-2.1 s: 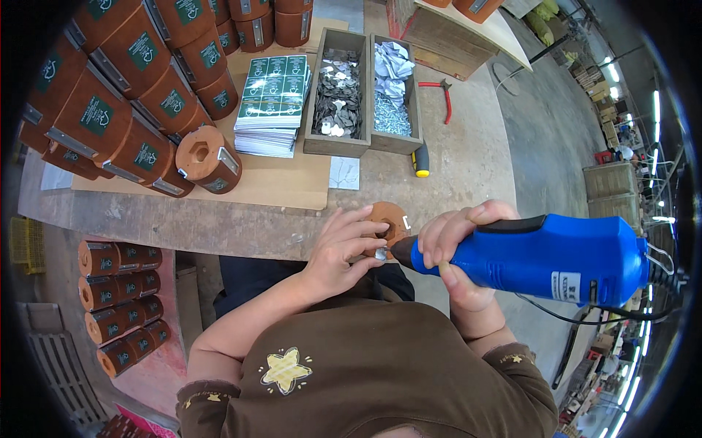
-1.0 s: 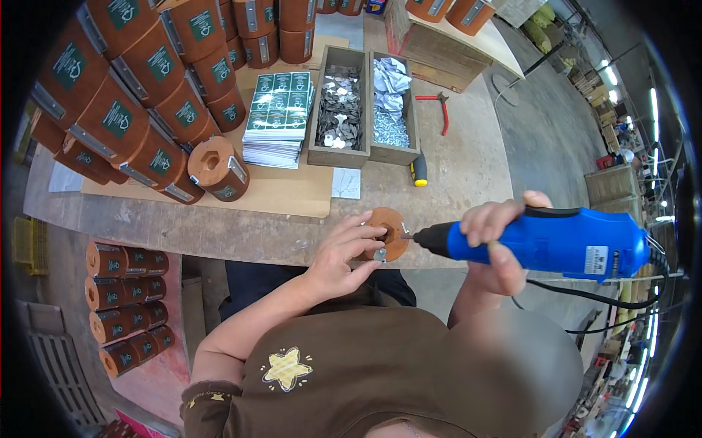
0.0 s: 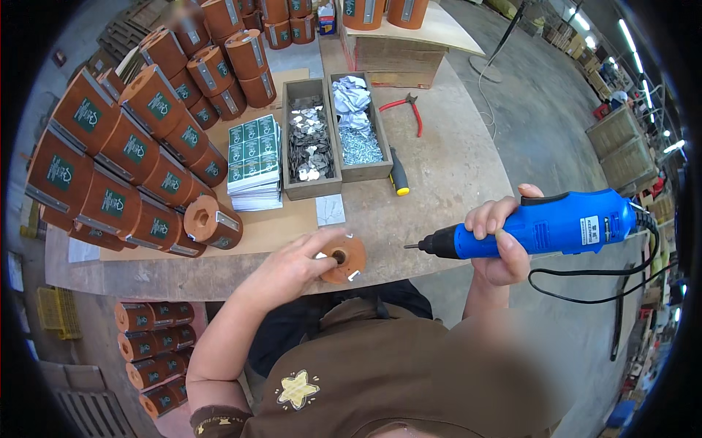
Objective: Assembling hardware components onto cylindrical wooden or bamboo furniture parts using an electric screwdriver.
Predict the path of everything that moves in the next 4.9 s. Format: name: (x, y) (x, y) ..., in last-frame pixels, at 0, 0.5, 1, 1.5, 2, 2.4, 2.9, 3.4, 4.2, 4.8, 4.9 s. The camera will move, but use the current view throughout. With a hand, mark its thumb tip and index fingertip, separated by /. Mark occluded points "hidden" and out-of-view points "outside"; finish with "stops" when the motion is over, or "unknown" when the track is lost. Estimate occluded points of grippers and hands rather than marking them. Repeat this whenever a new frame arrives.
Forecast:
blue electric screwdriver: (532, 228) (532, 224) (551, 236) (547, 231) (552, 231) (572, 229) (534, 212) (544, 231) (527, 273) (530, 233) (530, 230)
small silver screw: hidden hidden hidden hidden hidden (380, 186) (358, 223) (362, 237) (359, 249) (367, 210) (368, 208)
left hand: (319, 270)/(331, 262) (315, 230)/(329, 188) (367, 154)/(374, 143) (350, 152)/(348, 147) (355, 146)/(352, 142) (376, 189)/(385, 163) (355, 229)/(351, 193) (358, 243)/(356, 206) (367, 254)/(371, 238) (324, 160)/(322, 145) (305, 128)/(304, 127)
right hand: (505, 237)/(526, 176) (506, 232)/(525, 173) (510, 240)/(539, 193) (507, 233)/(532, 193) (509, 233)/(535, 195) (540, 228)/(564, 182) (544, 225)/(561, 146) (538, 261)/(571, 165) (474, 314)/(514, 246) (504, 269)/(551, 191) (508, 263)/(554, 188)

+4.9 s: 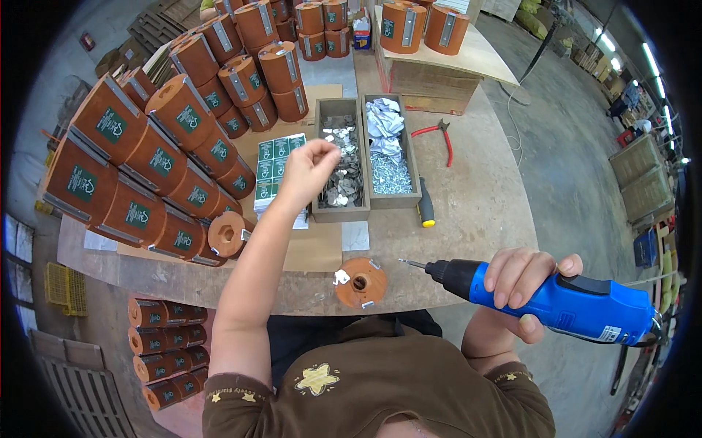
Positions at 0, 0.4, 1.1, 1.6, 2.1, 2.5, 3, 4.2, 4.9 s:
blue electric screwdriver: (546, 298) (561, 294) (558, 308) (556, 318) (545, 328) (536, 335) (511, 334) (482, 316) (465, 318)
small silver screw: (401, 260) (422, 253) (417, 269) (412, 280) (408, 289) (404, 296) (371, 314) (350, 314) hidden
small silver metal plate: hidden hidden hidden (350, 196) (357, 232) (362, 262) (368, 298) stops
left hand: (341, 155)/(340, 152) (330, 153)/(333, 148) (335, 148)/(338, 148) (346, 188)/(352, 183) (368, 283)/(372, 274) (367, 303)/(368, 289) (365, 308)/(361, 287) (368, 307)/(364, 295) (368, 306)/(363, 295)

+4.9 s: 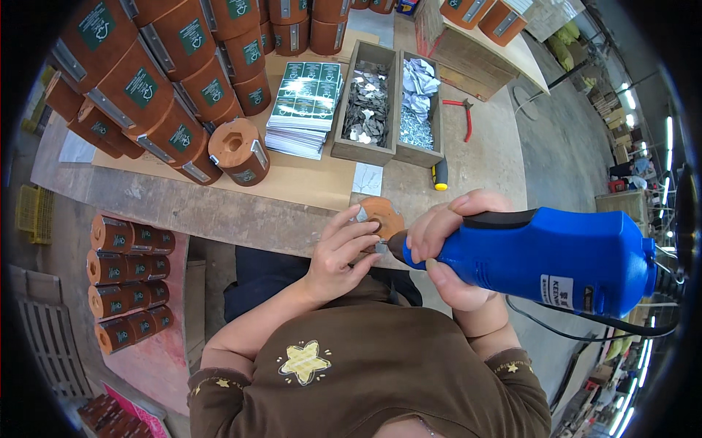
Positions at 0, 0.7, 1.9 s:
blue electric screwdriver: (537, 255) (533, 258) (521, 232)
right hand: (420, 271)/(454, 203) (417, 266)/(454, 205) (463, 247)/(503, 171)

